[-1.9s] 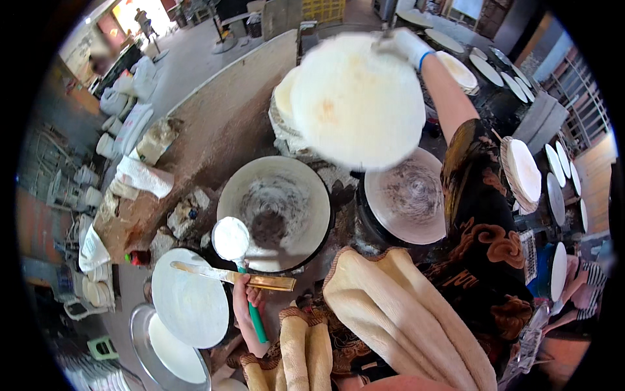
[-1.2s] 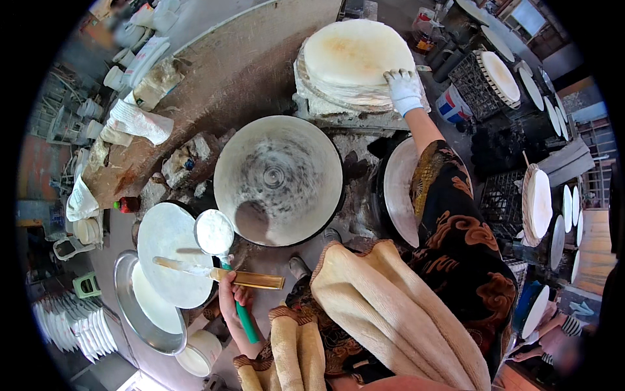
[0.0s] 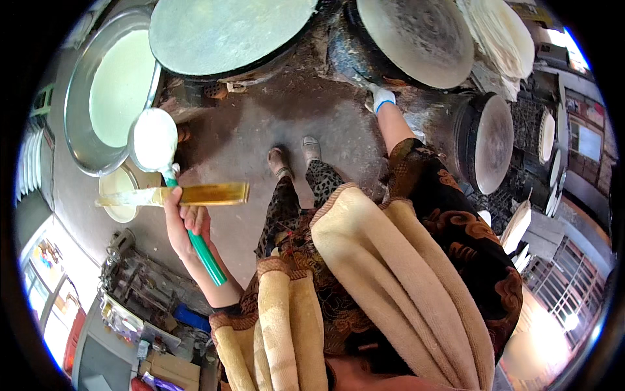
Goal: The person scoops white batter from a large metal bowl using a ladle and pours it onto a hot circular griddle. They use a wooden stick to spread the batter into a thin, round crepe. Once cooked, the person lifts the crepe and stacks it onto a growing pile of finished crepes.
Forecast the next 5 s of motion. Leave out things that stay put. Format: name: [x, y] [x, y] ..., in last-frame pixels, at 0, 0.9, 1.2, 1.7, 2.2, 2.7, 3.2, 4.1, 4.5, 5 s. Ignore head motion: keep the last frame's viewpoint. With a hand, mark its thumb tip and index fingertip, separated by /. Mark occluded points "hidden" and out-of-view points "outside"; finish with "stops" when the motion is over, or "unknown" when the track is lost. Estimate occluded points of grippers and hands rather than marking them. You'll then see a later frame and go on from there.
metal ladle with green handle: [170, 178] [120, 131] [126, 133] [135, 124] hidden [68, 109] [179, 14] [447, 33] [432, 7] outside
flat wooden spreading stick: [172, 195] [98, 89] [138, 123] [148, 120] hidden [129, 65] [328, 41] [441, 88] [443, 54] [448, 66]
left hand: [174, 188]/[175, 196] [118, 137]/[130, 142] [128, 137]/[130, 141] [139, 120]/[137, 129] unknown
right hand: [371, 84]/[374, 88] [141, 99]/[143, 88] [152, 107]/[165, 104] [158, 121]/[170, 124] [55, 94]/[68, 104] [163, 59]/[176, 70] [379, 127]/[395, 103] [427, 115]/[416, 114] [425, 71]/[419, 75] [432, 77]/[427, 78]

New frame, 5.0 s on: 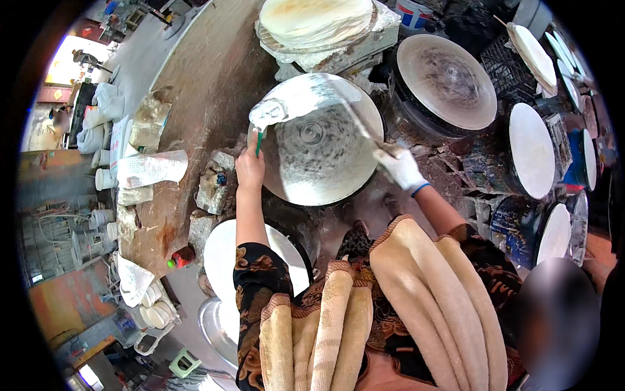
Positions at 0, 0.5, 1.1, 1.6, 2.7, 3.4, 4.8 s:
metal ladle with green handle: [261, 131] [254, 166] [280, 203] [312, 234] [266, 315] [255, 300] [259, 283]
flat wooden spreading stick: [361, 123] [360, 102] [323, 115] [315, 110] [316, 156] [318, 196] [348, 123]
left hand: [258, 152]/[254, 130] [260, 187]/[248, 168] [290, 218]/[274, 208] [321, 247]/[304, 238] [272, 319]/[272, 306] [254, 306]/[256, 295] [257, 287]/[278, 296]
right hand: [370, 155]/[369, 148] [377, 121]/[375, 118] [346, 114]/[349, 114] [328, 105]/[331, 104] [339, 104]/[332, 102] [363, 220]/[366, 215] [400, 144]/[401, 137]

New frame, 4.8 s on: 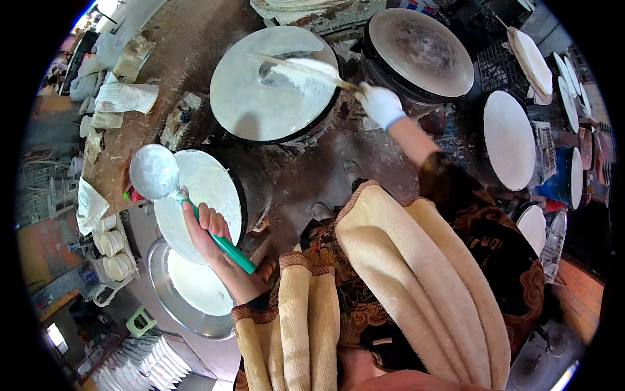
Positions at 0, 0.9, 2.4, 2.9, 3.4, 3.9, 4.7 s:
metal ladle with green handle: [183, 199] [208, 179] [251, 109] [227, 116] [199, 247] [210, 303] [206, 292]
flat wooden spreading stick: [308, 72] [316, 63] [282, 84] [292, 72] [240, 91] [197, 274] [232, 169]
left hand: [182, 205]/[198, 217] [205, 181]/[220, 205] [258, 107]/[261, 109] [229, 113]/[238, 125] [200, 250]/[218, 252] [211, 301]/[214, 301] [204, 294]/[206, 293]
right hand: [357, 98]/[362, 93] [320, 94]/[321, 89] [313, 111]/[310, 109] [325, 101]/[321, 92] [294, 124]/[289, 126] [216, 270]/[209, 259] [274, 187]/[271, 170]

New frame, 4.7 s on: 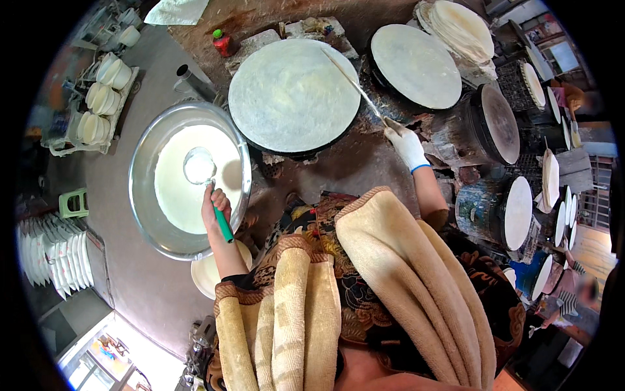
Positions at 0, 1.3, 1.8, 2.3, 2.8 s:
metal ladle with green handle: [210, 186] [213, 208] [205, 223] [203, 228] [207, 212]
flat wooden spreading stick: [359, 90] [364, 69] [336, 123] [384, 37] [233, 192]
left hand: [206, 186]/[210, 187] [211, 208]/[214, 212] [204, 224]/[208, 229] [202, 225]/[206, 224] [209, 212]/[209, 215]
right hand: [386, 127]/[387, 116] [359, 120]/[360, 121] [295, 159]/[299, 155] [372, 82]/[375, 77] [254, 181]/[261, 179]

